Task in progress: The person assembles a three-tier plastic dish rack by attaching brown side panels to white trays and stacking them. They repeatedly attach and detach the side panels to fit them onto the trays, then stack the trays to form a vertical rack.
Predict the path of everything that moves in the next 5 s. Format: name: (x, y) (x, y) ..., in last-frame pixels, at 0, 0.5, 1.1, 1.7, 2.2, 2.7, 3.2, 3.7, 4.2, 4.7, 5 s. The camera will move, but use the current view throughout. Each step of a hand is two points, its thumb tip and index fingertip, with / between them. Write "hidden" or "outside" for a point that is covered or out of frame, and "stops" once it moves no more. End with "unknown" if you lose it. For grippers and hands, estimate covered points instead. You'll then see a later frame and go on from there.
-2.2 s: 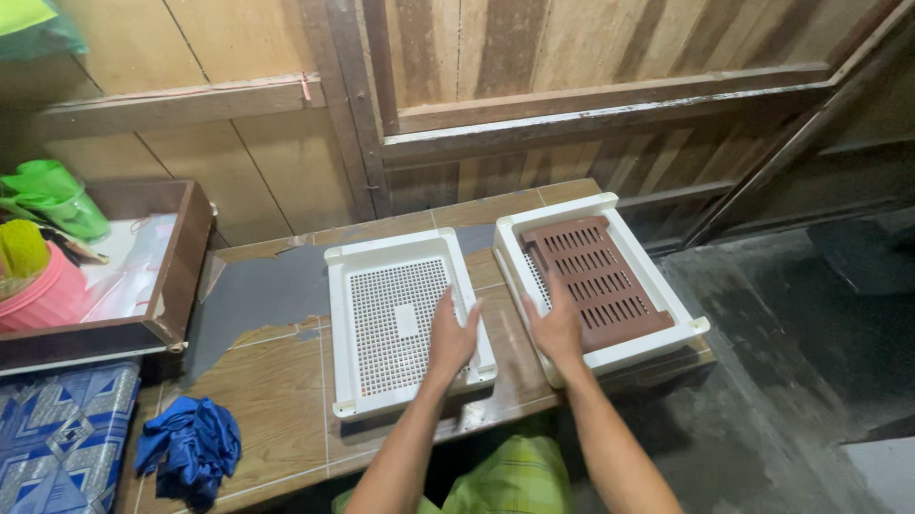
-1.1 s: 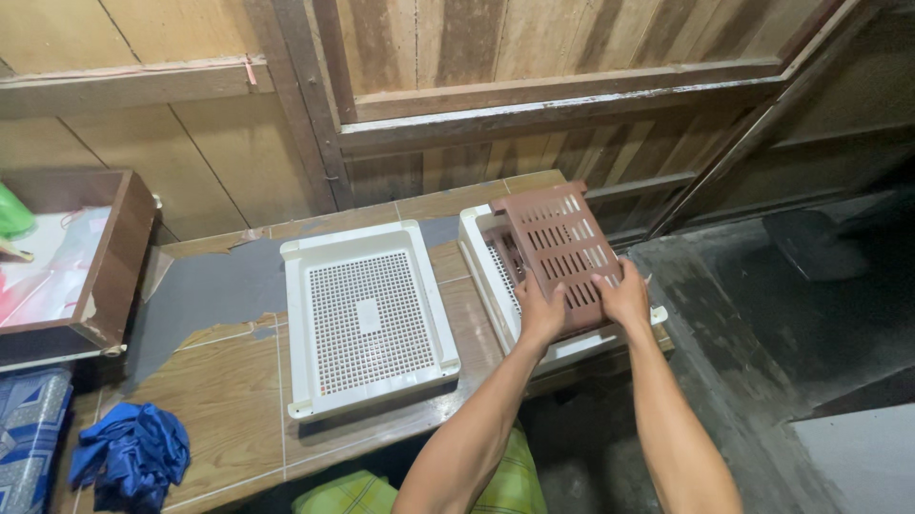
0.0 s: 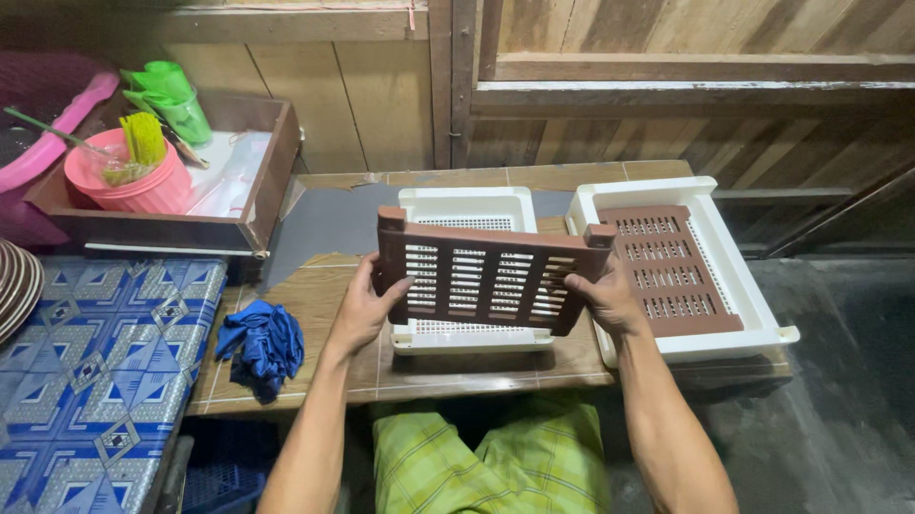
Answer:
white perforated tray: (467, 226) (467, 226) (467, 226) (467, 226) (461, 269) (463, 275) (462, 278) (461, 282) (458, 280) stops
brown slotted side panel: (489, 278) (475, 304) (475, 311) (474, 316) (472, 323) (402, 312) (401, 311) (366, 268) (362, 247) stops
left hand: (409, 284)/(398, 256) (403, 316)/(394, 297) (402, 326)/(393, 307) (405, 347)/(383, 311) (447, 356)/(425, 354) (383, 329)/(380, 318) (488, 385)/(440, 363) (396, 382)/(414, 364) (383, 348)/(375, 334) (565, 315)/(544, 290) (668, 268)/(646, 250)
right hand: (566, 278)/(566, 251) (541, 301)/(548, 280) (543, 313)/(550, 293) (621, 283)/(561, 279) (518, 288)/(525, 260) (485, 330)/(511, 296) (533, 305)/(516, 286) (491, 344)/(497, 322) (464, 347)/(476, 324) (598, 279)/(625, 261) (693, 256)/(733, 241)

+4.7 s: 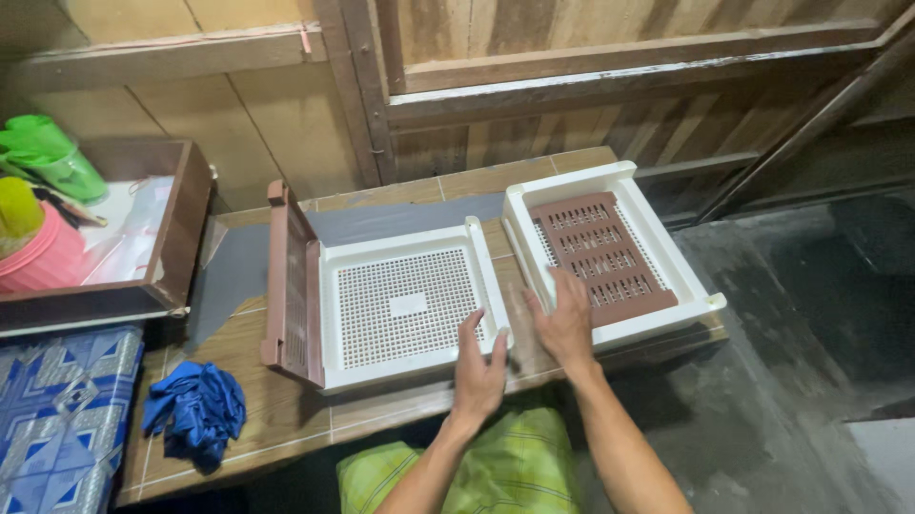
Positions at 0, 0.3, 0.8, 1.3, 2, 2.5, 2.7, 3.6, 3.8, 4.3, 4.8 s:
brown slotted side panel: (600, 257) (600, 257) (587, 258) (588, 219) (508, 226) (497, 237) (485, 243) (471, 248) (469, 249) (474, 253) (477, 252)
left hand: (501, 337)/(478, 313) (591, 270)/(570, 253) (597, 276)/(584, 272) (607, 262)/(575, 235) (478, 361)/(456, 325) (435, 375)/(429, 356) (430, 374)/(422, 351) (496, 278)/(500, 274) (494, 279)/(502, 283) (488, 234)/(457, 222) (482, 233)/(456, 211)
right hand: (527, 293)/(551, 269) (613, 253)/(646, 233) (608, 274)/(640, 270) (618, 264)/(636, 247) (530, 302)/(532, 298) (515, 312)/(518, 309) (506, 314)/(504, 310) (489, 328)/(495, 310) (485, 332)/(491, 320) (476, 330)/(499, 301) (480, 325)/(494, 299)

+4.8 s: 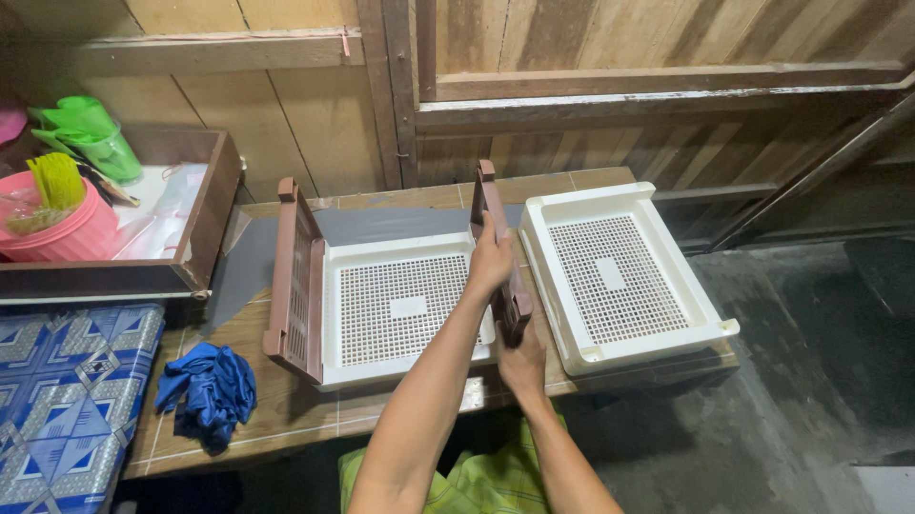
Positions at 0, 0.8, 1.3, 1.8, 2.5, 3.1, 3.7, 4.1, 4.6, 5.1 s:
brown slotted side panel: (500, 254) (493, 258) (497, 350) stops
white perforated tray: (609, 273) (609, 273) (609, 273) (609, 273) (609, 273) (613, 274) (615, 263) (652, 191) (491, 178) (392, 198)
left hand: (508, 235)/(483, 212) (459, 363)/(453, 345) (461, 358)/(456, 342) (460, 360)/(454, 344) (526, 365)/(499, 327) (606, 332)/(539, 311) (609, 326)/(558, 290) (636, 312)/(568, 268) (237, 174)/(246, 145) (256, 231)/(257, 201)
right hand: (498, 325)/(513, 301) (490, 359)/(501, 340) (493, 354)/(504, 336) (491, 354)/(503, 334) (555, 346)/(565, 325) (660, 317)/(709, 301) (679, 320)/(728, 307) (694, 299)/(709, 283) (618, 236)/(607, 209) (510, 194)/(504, 164)

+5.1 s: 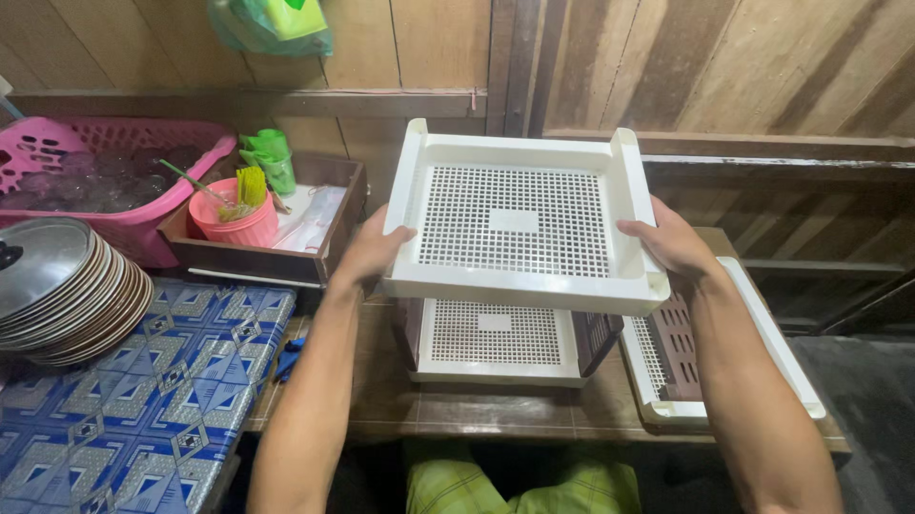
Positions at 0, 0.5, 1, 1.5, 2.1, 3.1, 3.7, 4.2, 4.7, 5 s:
white perforated tray: (513, 220) (513, 245) (509, 254) (510, 256) (509, 255) (509, 257) (510, 258) (507, 260) (513, 254) (513, 254)
left hand: (411, 230)/(413, 208) (423, 258)/(423, 232) (419, 266)/(420, 244) (421, 269)/(423, 248) (421, 267)/(423, 246) (423, 268)/(423, 247) (423, 268)/(422, 246) (590, 319)/(575, 270) (617, 324)/(645, 290) (611, 321)/(642, 291)
right hand: (623, 224)/(617, 200) (613, 246)/(612, 222) (603, 252)/(604, 230) (605, 251)/(605, 230) (606, 251)/(607, 230) (602, 256)/(606, 230) (607, 260)/(608, 234) (623, 248)/(611, 246) (606, 349)/(609, 334) (614, 349)/(616, 324)

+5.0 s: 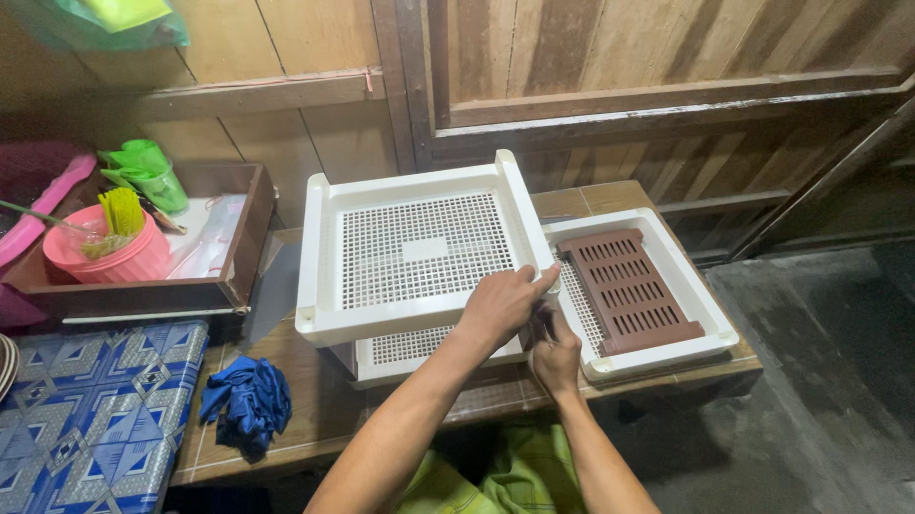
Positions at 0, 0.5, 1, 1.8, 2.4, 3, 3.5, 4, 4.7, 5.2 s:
white perforated tray: (415, 346) (415, 346) (415, 346) (431, 345) (450, 341) (438, 341) stops
brown slotted side panel: (529, 334) (529, 334) (529, 334) (532, 331) (548, 327) (543, 322) stops
white perforated tray: (423, 248) (422, 251) (420, 252) (424, 251) (444, 248) stops
brown slotted side panel: (626, 290) (626, 290) (626, 290) (626, 290) (626, 290) (626, 290) (626, 290) (631, 273) (662, 233) (627, 164)
left hand: (531, 298)/(554, 263) (540, 308)/(533, 245) (332, 248)/(290, 210) (315, 337)/(338, 327) (343, 332)/(367, 326) (378, 387)/(379, 381) (636, 304)/(612, 281) (620, 301)/(598, 303) (656, 284)/(625, 254) (589, 256)/(559, 209)
right hand: (540, 325)/(537, 299) (562, 313)/(563, 283) (491, 212)/(506, 161) (531, 292)/(516, 294) (548, 288)/(531, 291) (593, 290)/(571, 286) (657, 284)/(672, 268) (644, 295)/(679, 289) (684, 277)/(754, 288) (677, 234)/(669, 213)

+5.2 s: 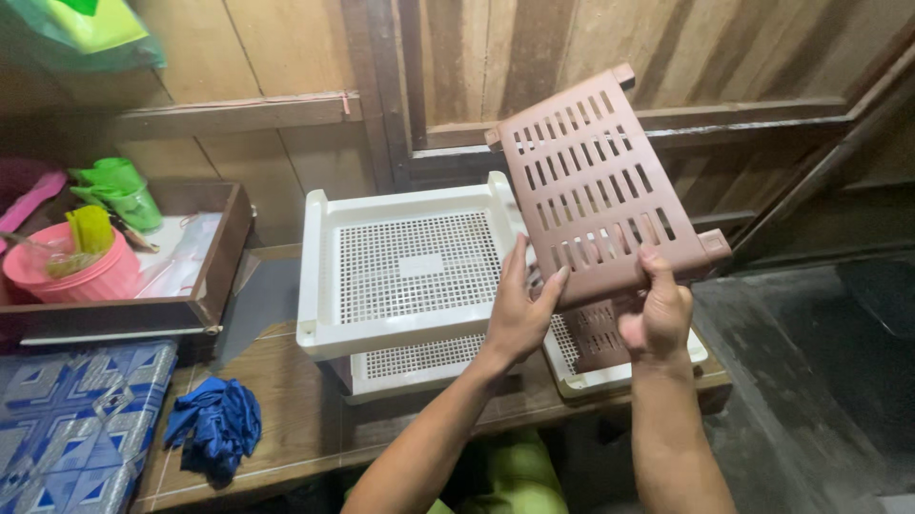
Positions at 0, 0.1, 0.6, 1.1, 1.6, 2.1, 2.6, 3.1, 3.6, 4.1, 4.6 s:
brown slotted side panel: (598, 190) (554, 171) (343, 196) (276, 206) (271, 209) (270, 209) (278, 231) (277, 228) (285, 221) stops
left hand: (566, 276)/(538, 231) (538, 299)/(498, 224) (357, 305)/(327, 233) (305, 323)/(293, 284) (298, 328)/(286, 284) (304, 328)/(295, 293) (318, 317)/(284, 280) (311, 316)/(290, 282) (318, 339)/(259, 315) (459, 333)/(445, 298) (456, 342)/(436, 305)
right hand: (649, 256)/(641, 236) (592, 235)/(591, 214) (330, 241)/(334, 257) (241, 291)/(255, 283) (242, 293)/(240, 259) (260, 300)/(236, 257) (293, 174)/(282, 149) (254, 162)/(257, 133) (356, 224)/(369, 179) (516, 277)/(539, 243) (529, 273)/(541, 253)

